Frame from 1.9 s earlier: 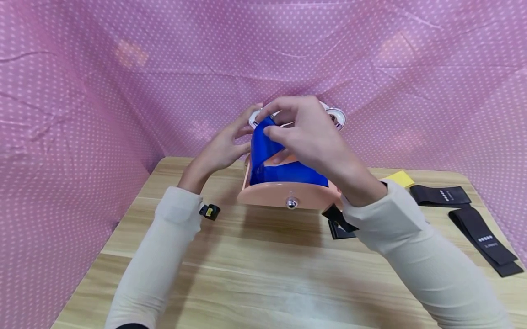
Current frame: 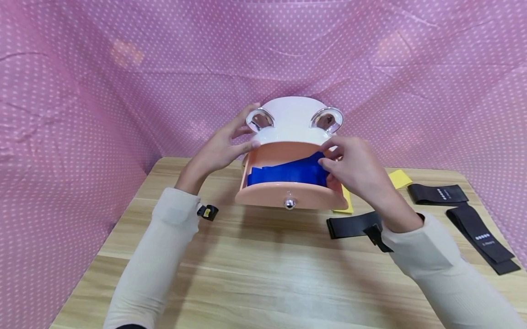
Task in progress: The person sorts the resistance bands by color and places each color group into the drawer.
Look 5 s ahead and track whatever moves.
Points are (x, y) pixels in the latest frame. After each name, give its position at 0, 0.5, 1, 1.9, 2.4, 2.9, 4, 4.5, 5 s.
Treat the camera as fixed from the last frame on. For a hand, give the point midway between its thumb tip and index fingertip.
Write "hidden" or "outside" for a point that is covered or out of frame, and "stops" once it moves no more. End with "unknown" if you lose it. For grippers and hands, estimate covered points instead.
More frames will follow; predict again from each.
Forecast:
peach drawer with silver knob: (290, 188) (290, 188) (290, 188) (290, 189) (290, 182) (291, 168) (292, 157) stops
yellow drawer with silver knob: hidden hidden hidden hidden hidden (274, 184) (274, 184) (283, 180) (286, 182)
right hand: (316, 159) (321, 163) (315, 181) (283, 209) (281, 201) (284, 180) (292, 169) (285, 187) (282, 188)

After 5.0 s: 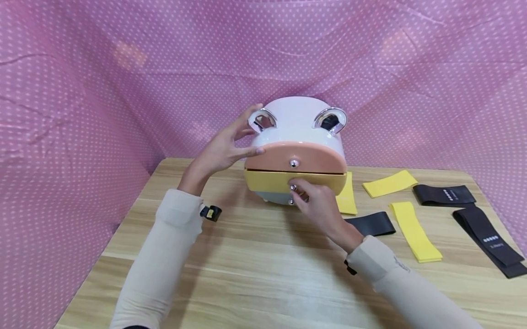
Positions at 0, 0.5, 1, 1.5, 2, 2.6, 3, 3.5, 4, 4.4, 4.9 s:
yellow drawer with silver knob: (289, 183) (293, 194) (294, 202) stops
yellow resistance band: (348, 195) (348, 195) (348, 195) (348, 195) (348, 195) (348, 195) (348, 195) (351, 192) (351, 189) (353, 188) (357, 189)
right hand: (285, 189) (285, 214) (284, 230) (291, 230) (355, 184) (355, 165) (349, 169) (343, 170) (344, 173) (348, 174) (353, 176)

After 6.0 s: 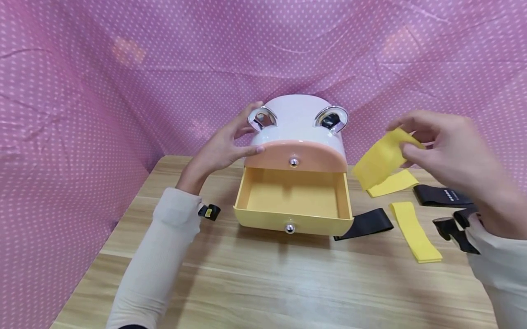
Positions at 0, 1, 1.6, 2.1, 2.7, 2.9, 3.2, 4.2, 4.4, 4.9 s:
yellow resistance band: (384, 159) (288, 184) (272, 187) (286, 198) (289, 202) (290, 203) stops
right hand: (391, 140) (288, 171) (272, 174) (296, 184) (305, 190) (309, 188) (314, 189) (382, 190) (390, 192) (394, 200)

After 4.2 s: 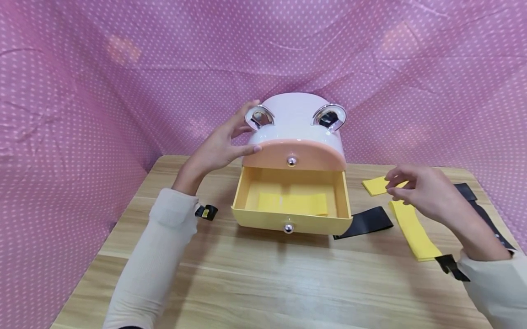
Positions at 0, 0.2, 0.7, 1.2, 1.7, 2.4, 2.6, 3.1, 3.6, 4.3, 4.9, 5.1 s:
yellow resistance band: (414, 232) (414, 232) (414, 232) (414, 232) (418, 234) (416, 236) (414, 233) (416, 222) (418, 202) (401, 169) (334, 176) (308, 182)
right hand: (382, 188) (390, 190) (394, 197) (392, 201) (392, 201) (400, 203) (404, 202) (410, 197) (414, 182) (410, 146) (338, 150) (307, 161)

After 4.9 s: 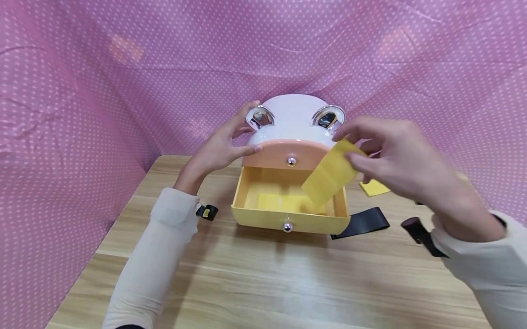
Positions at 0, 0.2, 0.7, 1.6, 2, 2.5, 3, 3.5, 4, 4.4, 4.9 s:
yellow resistance band: (332, 173) (308, 180) (267, 184) (278, 196) (285, 198) (287, 199) stops
right hand: (336, 150) (306, 160) (262, 168) (290, 183) (297, 187) (302, 188) (310, 185) (322, 180) (360, 162) (381, 162) (389, 165)

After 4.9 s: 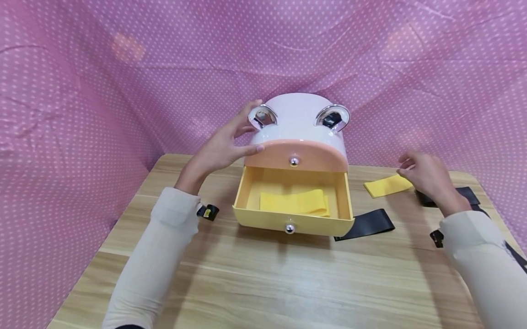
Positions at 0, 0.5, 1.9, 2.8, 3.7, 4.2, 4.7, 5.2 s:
yellow resistance band: (390, 185) (392, 184) (391, 184) (388, 171) (379, 158) (314, 182) (272, 186) (279, 193)
right hand: (395, 167) (405, 169) (404, 172) (394, 154) (396, 134) (318, 164) (272, 171) (289, 180)

